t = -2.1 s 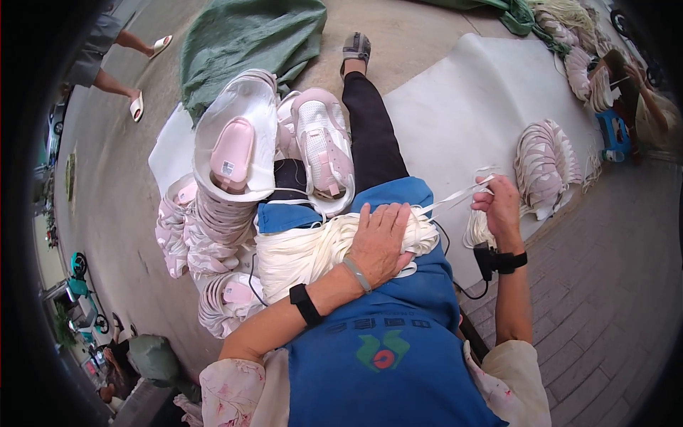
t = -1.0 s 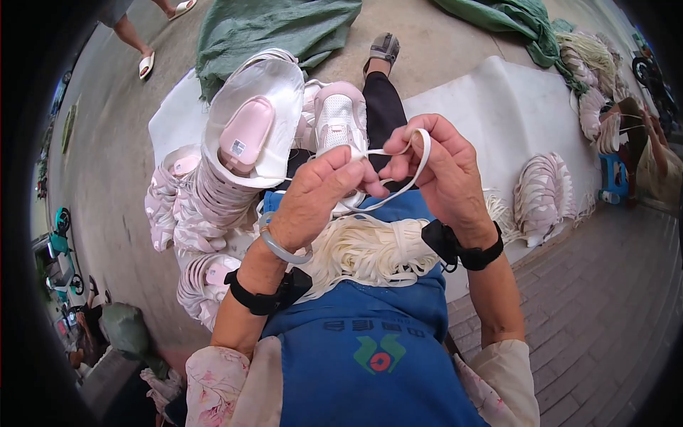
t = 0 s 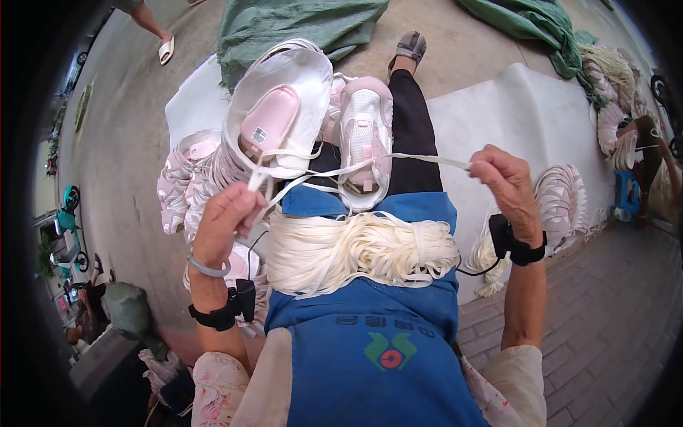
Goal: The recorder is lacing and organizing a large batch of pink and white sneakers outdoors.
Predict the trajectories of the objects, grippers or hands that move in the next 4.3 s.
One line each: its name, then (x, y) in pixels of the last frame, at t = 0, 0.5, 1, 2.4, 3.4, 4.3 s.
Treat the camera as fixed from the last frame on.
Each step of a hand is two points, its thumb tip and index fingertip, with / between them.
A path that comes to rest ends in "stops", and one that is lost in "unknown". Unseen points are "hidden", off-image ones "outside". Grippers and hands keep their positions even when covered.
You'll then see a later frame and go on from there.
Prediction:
white shoelace: (347, 169) (357, 171) (356, 171) (357, 180) stops
left hand: (238, 190)/(252, 198) (289, 156)/(286, 144) (298, 160)/(296, 153) (311, 119)/(320, 114) (358, 125)/(357, 119) (352, 128)/(348, 120)
right hand: (470, 169)/(468, 173) (422, 192)/(428, 184) (393, 156)/(392, 155) (379, 129)/(382, 128) (376, 125)/(377, 123) (375, 123)/(372, 115)

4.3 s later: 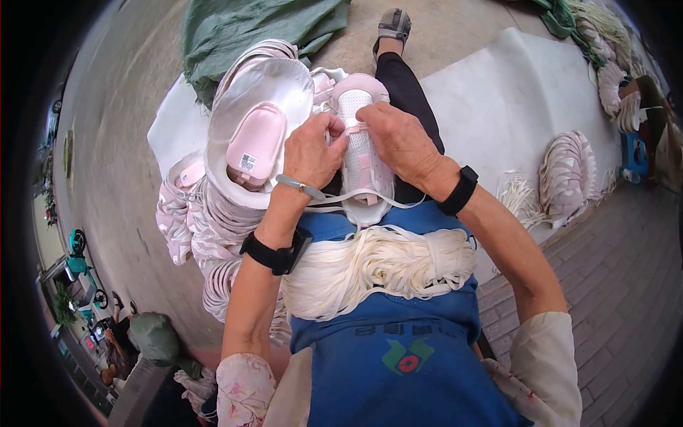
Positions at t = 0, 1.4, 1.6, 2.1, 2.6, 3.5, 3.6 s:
white shoelace: (361, 192) (308, 211) (324, 209) (322, 188) (319, 191) (346, 174) (346, 171)
left hand: (344, 136)/(337, 128) (303, 142)/(297, 127) (302, 155)/(309, 146) (298, 178)/(310, 173) (304, 189)/(314, 179) (351, 171)/(353, 168) (351, 171)/(353, 168)
right hand: (369, 129)/(363, 120) (317, 227)/(323, 226) (320, 219)/(318, 222) (324, 181)/(313, 164) (331, 192)/(319, 176) (348, 171)/(345, 157) (346, 167)/(343, 153)

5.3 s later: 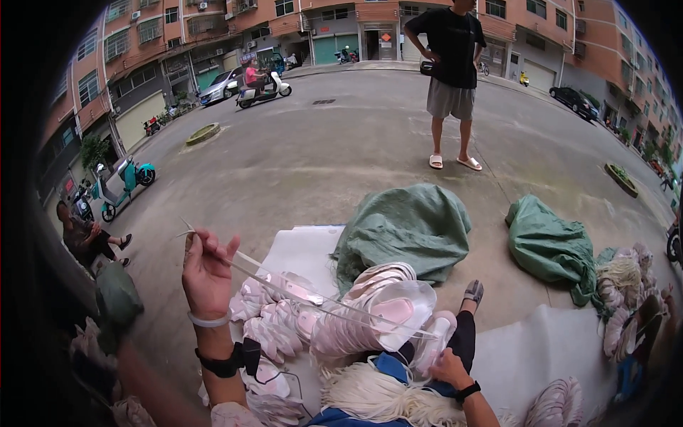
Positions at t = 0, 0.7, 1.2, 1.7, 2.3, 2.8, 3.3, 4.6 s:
white shoelace: (315, 302) (328, 308) (330, 303) (382, 307) (468, 332) (439, 334) (437, 349) (434, 339)
left hand: (195, 236)/(202, 233) (171, 243)/(179, 246) (179, 232)/(187, 229) (243, 243)/(262, 242) (464, 335)/(468, 336) (453, 344)/(459, 348) (422, 317)/(427, 318) (421, 339)/(422, 335)
right hand: (431, 367)/(443, 356) (426, 361)/(434, 359) (420, 365)/(426, 367) (450, 332)/(451, 331) (473, 342)/(477, 330) (462, 342)/(457, 338) (533, 335)/(519, 333) (446, 345)/(448, 345)

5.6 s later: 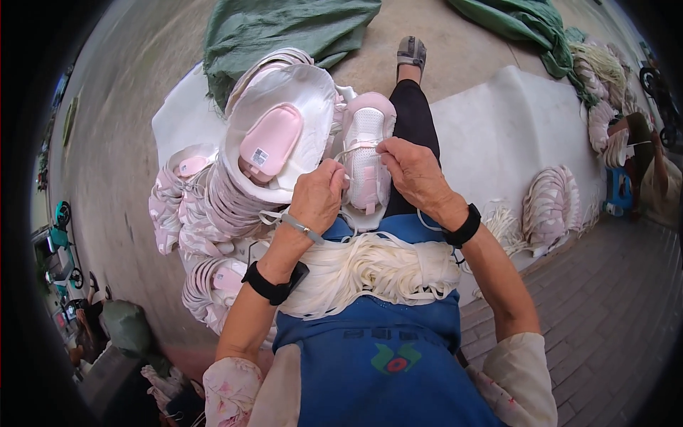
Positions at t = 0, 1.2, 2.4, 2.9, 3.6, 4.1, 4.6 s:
left hand: (341, 170)/(341, 170) (337, 161)/(334, 160) (340, 141)/(338, 139) (345, 137)/(342, 138) (343, 137)/(341, 132) (339, 133)/(338, 131) (345, 139)/(343, 135)
right hand: (389, 157)/(382, 149) (390, 151)/(393, 151) stops

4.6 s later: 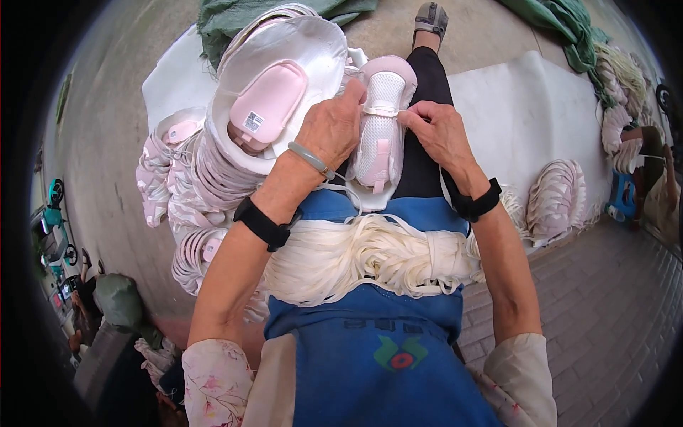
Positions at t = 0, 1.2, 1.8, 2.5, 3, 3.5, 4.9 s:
left hand: (354, 105)/(352, 100) (357, 100)/(354, 94) (368, 104)/(363, 98) (385, 127)/(375, 124) (380, 124)/(372, 123) (371, 127)/(362, 124) (344, 111)/(344, 110)
right hand: (402, 116)/(409, 123) (391, 150)/(411, 122) (402, 138)/(408, 130) (400, 139)/(407, 131) (401, 138)/(400, 127) (383, 141)/(387, 133) (353, 151)/(355, 144)

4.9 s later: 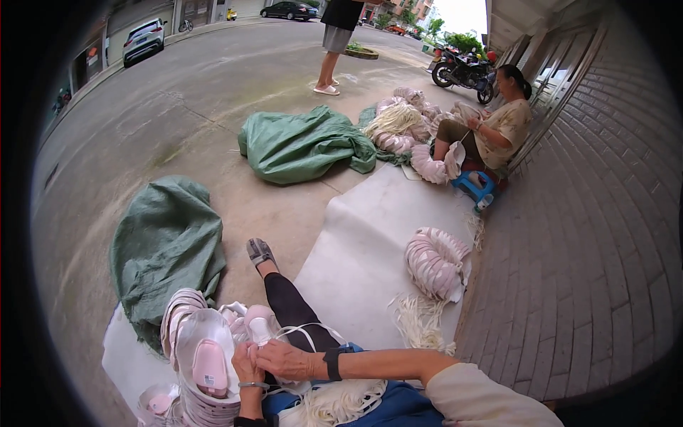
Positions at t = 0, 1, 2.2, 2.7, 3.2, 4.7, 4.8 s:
white shoelace: (267, 342) (266, 336) (270, 339) (266, 341) (271, 331) (327, 339) (343, 331)
left hand: (251, 345)/(252, 344) (257, 337)/(257, 338) (270, 349)/(260, 336) (264, 350)/(263, 339) (274, 342)/(265, 335) (258, 314)/(247, 313) (259, 312)/(249, 311)
right hand: (268, 363)/(266, 359) (270, 339)/(277, 338) (271, 342)/(279, 339) (270, 349)/(275, 342) (276, 338)/(282, 335) (428, 297)/(444, 311) (462, 273)/(473, 287)

